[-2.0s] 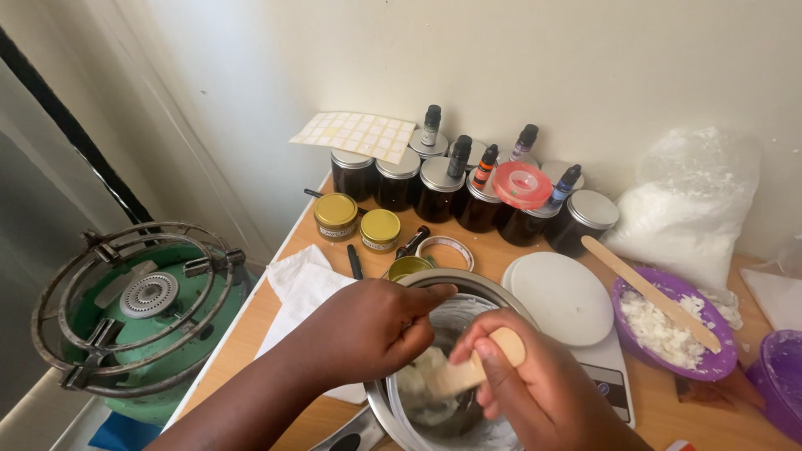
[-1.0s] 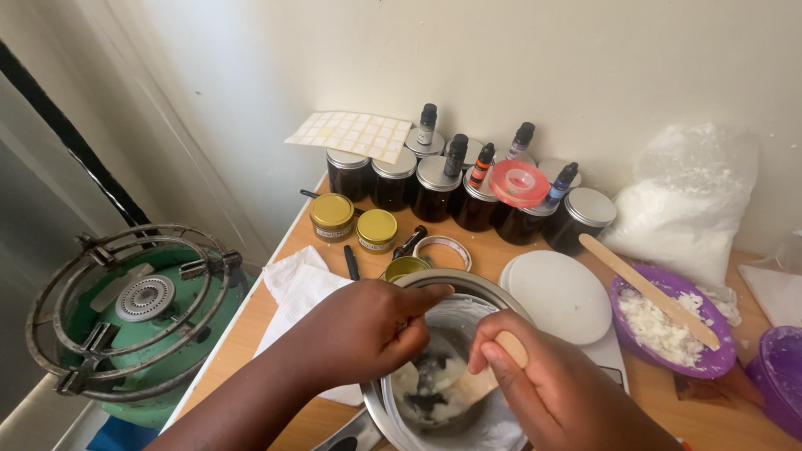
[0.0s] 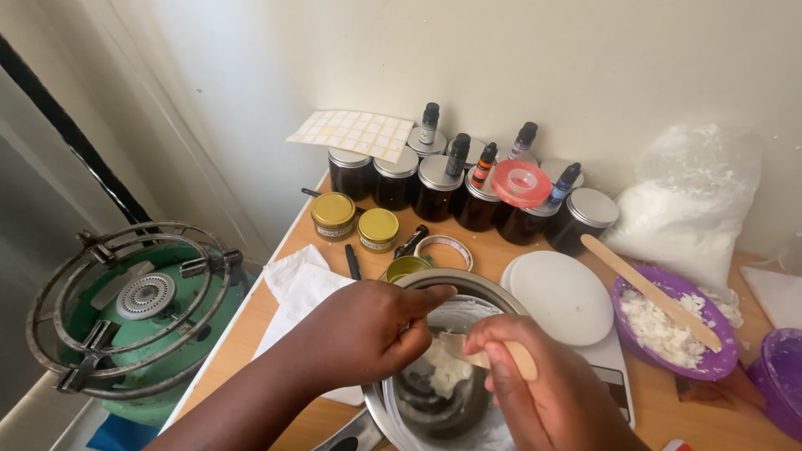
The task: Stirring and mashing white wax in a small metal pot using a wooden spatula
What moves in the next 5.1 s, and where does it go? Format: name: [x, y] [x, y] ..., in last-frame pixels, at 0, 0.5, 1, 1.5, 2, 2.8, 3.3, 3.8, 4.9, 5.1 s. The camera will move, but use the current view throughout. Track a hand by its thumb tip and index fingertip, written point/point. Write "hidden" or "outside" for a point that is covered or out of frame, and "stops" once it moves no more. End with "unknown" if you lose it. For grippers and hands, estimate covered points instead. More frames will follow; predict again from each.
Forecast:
wooden stirring spatula: [486, 357] [500, 370] [476, 348] [497, 353] [496, 371] [473, 369] [495, 360] [466, 365] [468, 372] [489, 367]
right hand: [492, 350]/[467, 349] [506, 342]/[493, 367] [496, 326]/[473, 334] [502, 349]/[474, 344] [498, 353]/[484, 370] [481, 347]/[463, 358] [501, 338]/[488, 352] [477, 343]/[461, 349] [472, 352]/[458, 362] [492, 343]/[481, 364]

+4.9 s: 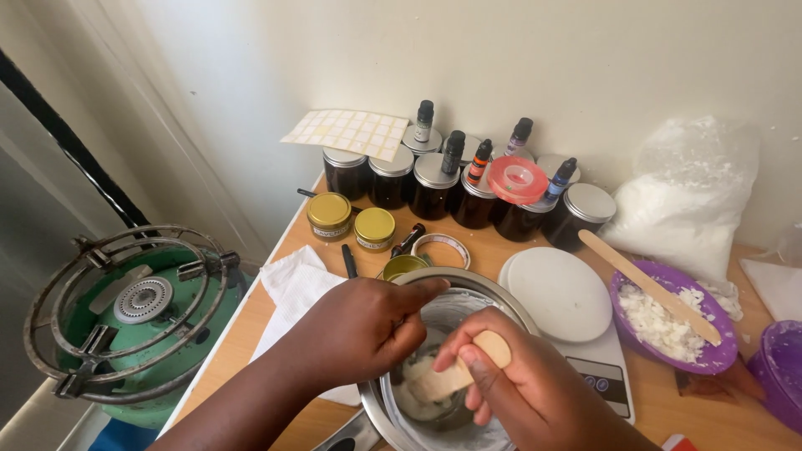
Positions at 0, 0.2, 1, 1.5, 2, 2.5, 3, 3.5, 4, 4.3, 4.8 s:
wooden stirring spatula: [462, 370] [483, 364] [492, 351] [463, 352] [492, 352] [464, 365] [475, 360] [485, 355] [468, 370] [489, 354] [482, 369]
right hand: [465, 349]/[453, 360] [486, 340]/[475, 361] [498, 328]/[485, 346] [473, 339]/[447, 343] [491, 343]/[469, 342] [462, 351]/[442, 360] [493, 344]/[473, 346] [488, 341]/[471, 349] [478, 339]/[468, 351] [493, 338]/[473, 344] [488, 342]/[478, 365]

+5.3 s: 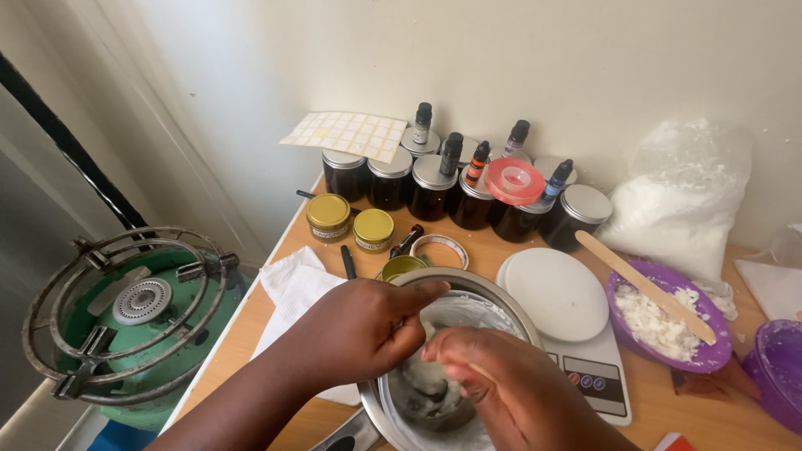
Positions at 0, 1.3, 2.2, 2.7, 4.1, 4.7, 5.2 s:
wooden stirring spatula: [464, 365] [469, 375] [473, 373] [465, 371] [472, 366] [459, 355] [489, 346]
right hand: [459, 366]/[434, 358] [467, 352]/[460, 369] [474, 348]/[467, 371] [468, 349]/[452, 365] [476, 338]/[463, 357] [472, 339]/[455, 340] [496, 320]/[483, 339]

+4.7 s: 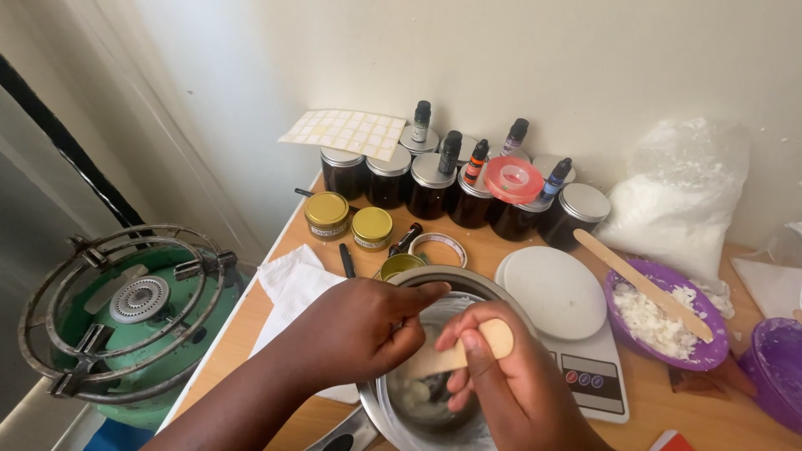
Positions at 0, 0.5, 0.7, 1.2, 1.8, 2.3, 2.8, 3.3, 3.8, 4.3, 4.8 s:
wooden stirring spatula: [459, 352] [488, 344] [472, 341] [476, 361] [562, 290] [630, 268] [582, 305] [590, 276] [651, 266] [616, 299] [574, 280]
clear plastic jug with wax: [455, 376] [455, 377] [456, 377] [457, 377] [459, 378] [460, 381] [458, 376] [459, 377] [457, 374] [458, 358] [461, 362]
left hand: [405, 326]/[449, 291] [406, 326]/[451, 291] [407, 327]/[451, 292] [411, 328]/[451, 294] [408, 329]/[450, 294] [408, 333]/[450, 298] [409, 327]/[449, 293] [407, 329]/[448, 296] [406, 324]/[448, 292] [404, 306]/[431, 286] [409, 314]/[438, 293]
right hand: [471, 336]/[455, 338] [495, 317]/[482, 337] [483, 325]/[460, 333] [482, 329]/[468, 346] [612, 242]/[593, 249] [711, 215]/[693, 222] [638, 268]/[623, 281] [641, 216]/[644, 233] [763, 222]/[715, 226] [667, 266]/[667, 254] [623, 252]/[623, 246]

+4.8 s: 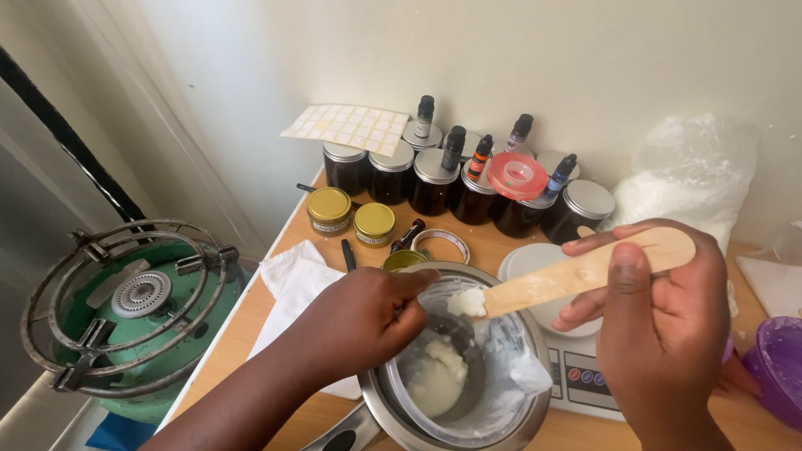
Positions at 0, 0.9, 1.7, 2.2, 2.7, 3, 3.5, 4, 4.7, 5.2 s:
wooden stirring spatula: [579, 274] [550, 298] [467, 354] [496, 343] [485, 335] [457, 360] [478, 344] [495, 351] [480, 361] [503, 350]
right hand: [629, 246]/[629, 241] [588, 267]/[583, 255] [491, 354]/[478, 356] [501, 334]/[493, 335] [476, 329]/[483, 326] [461, 365]/[465, 363] [465, 356]/[475, 349] [486, 348]/[495, 350] [479, 359]/[480, 361] [520, 343]/[525, 350]

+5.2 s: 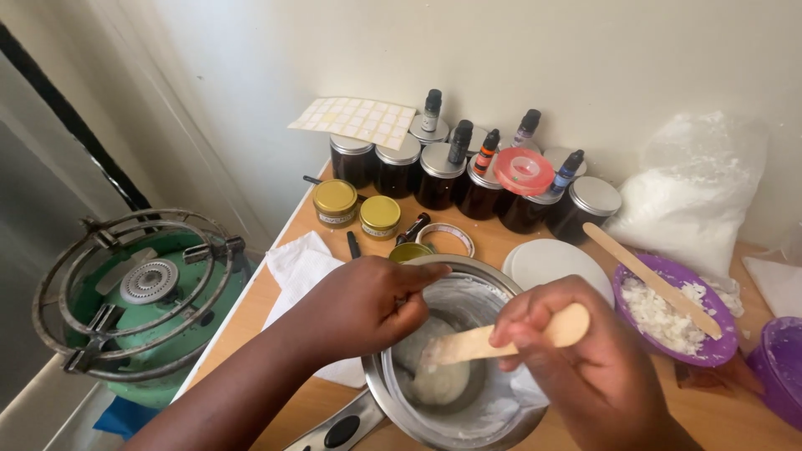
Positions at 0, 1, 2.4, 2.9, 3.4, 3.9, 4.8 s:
wooden stirring spatula: [506, 338] [478, 354] [487, 333] [485, 330] [491, 328] [477, 361] [475, 348]
right hand: [524, 332]/[528, 339] [469, 359]/[486, 362] [472, 333]/[480, 333] [473, 332]/[480, 332] [478, 332]/[495, 328] [474, 361]/[483, 358] [467, 332]/[468, 345]

